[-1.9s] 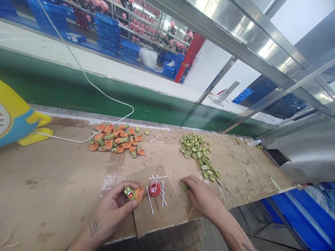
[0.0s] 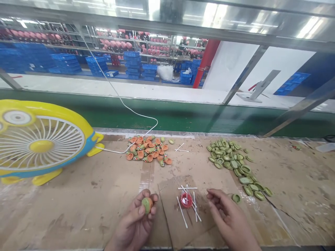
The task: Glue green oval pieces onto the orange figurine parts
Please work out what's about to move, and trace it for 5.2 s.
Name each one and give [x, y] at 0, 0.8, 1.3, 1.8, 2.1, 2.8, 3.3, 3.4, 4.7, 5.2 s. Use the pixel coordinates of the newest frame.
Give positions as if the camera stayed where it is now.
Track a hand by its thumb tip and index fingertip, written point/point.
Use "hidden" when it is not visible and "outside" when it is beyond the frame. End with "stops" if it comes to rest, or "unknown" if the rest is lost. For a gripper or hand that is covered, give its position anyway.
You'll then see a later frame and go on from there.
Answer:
orange and green figurine: [130, 157] [130, 157] [130, 157] [141, 169] [147, 176] [169, 201] [170, 205] [170, 206] [173, 207] [172, 204]
white cotton swab: [187, 193] [187, 193] [187, 193] [187, 193] [187, 193] [190, 196] [192, 199] [193, 199] [194, 197] [192, 200]

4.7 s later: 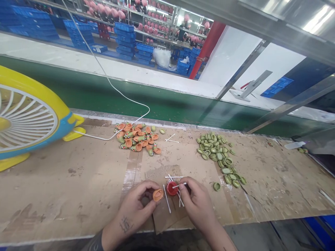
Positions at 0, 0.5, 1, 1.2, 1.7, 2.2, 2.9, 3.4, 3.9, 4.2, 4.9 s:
orange and green figurine: [158, 195] [157, 192] [156, 194] [156, 189] [153, 191] [155, 194] [152, 190] [151, 192] [153, 194] [151, 192] [151, 192]
white cotton swab: [179, 185] [178, 189] [172, 191] [179, 187] [178, 188] [171, 193] [178, 187] [173, 189] [169, 191] [174, 187] [179, 183]
left hand: [157, 197]/[160, 192] [157, 195]/[160, 188] [158, 198]/[162, 191] [154, 192]/[156, 180] [155, 195]/[157, 184] [156, 199]/[162, 190] [157, 196]/[155, 188] [155, 198]/[155, 192] [157, 195]/[156, 197] [156, 192]/[154, 196] [160, 191]/[158, 195]
right hand: [182, 184]/[177, 187] [182, 188]/[177, 191] [175, 193]/[170, 196] [182, 187]/[177, 192] [179, 188]/[174, 190] [174, 191]/[170, 195] [180, 186]/[175, 189] [178, 186]/[173, 189] [172, 189]/[168, 192] [179, 185]/[174, 187] [217, 190]/[213, 187]

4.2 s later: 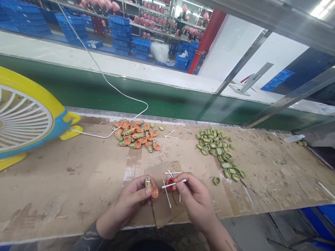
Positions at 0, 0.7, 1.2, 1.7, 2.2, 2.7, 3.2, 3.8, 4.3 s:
orange and green figurine: [151, 188] [155, 188] [154, 189] [154, 190] [155, 194] [153, 196] [154, 202] [150, 193] [148, 192]
green oval piece: [216, 181] [214, 184] [214, 195] [200, 195] [177, 196] [162, 197] [163, 202] [157, 195] [147, 194]
left hand: [156, 188]/[154, 192] [160, 187]/[158, 191] [159, 189]/[158, 190] [159, 190]/[157, 190] [158, 205]/[154, 192] [159, 205]/[156, 193] [161, 215]/[157, 200] [154, 192]/[157, 184] [146, 189]/[149, 185]
right hand: [179, 180]/[175, 183] [217, 185]/[213, 182] [224, 205]/[213, 190] [205, 189]/[208, 192] [175, 202]/[176, 193] [165, 202]/[160, 194] [167, 204]/[161, 204] [172, 203]/[170, 187] [200, 183]/[197, 178]

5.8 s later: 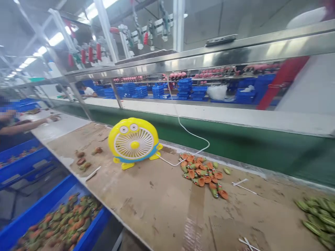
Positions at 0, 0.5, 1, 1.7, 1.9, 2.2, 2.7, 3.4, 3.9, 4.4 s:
orange and green figurine: [185, 167] [185, 167] [197, 189] outside outside outside outside [231, 250] [227, 241] [225, 244]

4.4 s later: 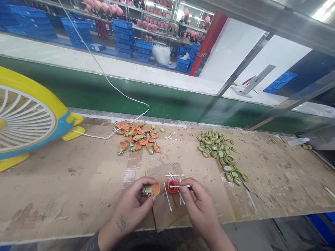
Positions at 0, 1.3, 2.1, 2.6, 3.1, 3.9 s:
green oval piece: [229, 177] [229, 177] [229, 177] [229, 177] [231, 174] [196, 185]
white cotton swab: [180, 186] [180, 185] [164, 187] [186, 182] [182, 198] [182, 198]
left hand: [153, 194]/[155, 185] [152, 193]/[150, 185] [148, 187]/[152, 181] [149, 185]/[153, 180] [151, 184]/[153, 180] [153, 196]/[152, 183]
right hand: [183, 186]/[178, 188] [182, 184]/[177, 187] [168, 186]/[164, 189] [186, 181]/[181, 184] [232, 176]/[228, 172] [195, 188]/[194, 178]

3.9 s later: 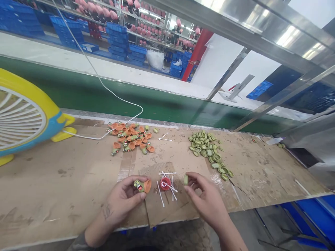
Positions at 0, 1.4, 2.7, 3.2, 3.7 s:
orange and green figurine: [143, 186] [137, 195] [144, 203] [143, 200] [145, 194]
green oval piece: [186, 180] [141, 198] [158, 207] [144, 200] [148, 193]
left hand: [146, 193]/[145, 181] [142, 192]/[143, 189] [155, 211]/[154, 194] [136, 194]/[143, 190] [142, 189]/[146, 189]
right hand: [186, 184]/[185, 175] [151, 198]/[143, 196] [158, 203]/[150, 196] [195, 185]/[193, 178] [189, 186]/[185, 184]

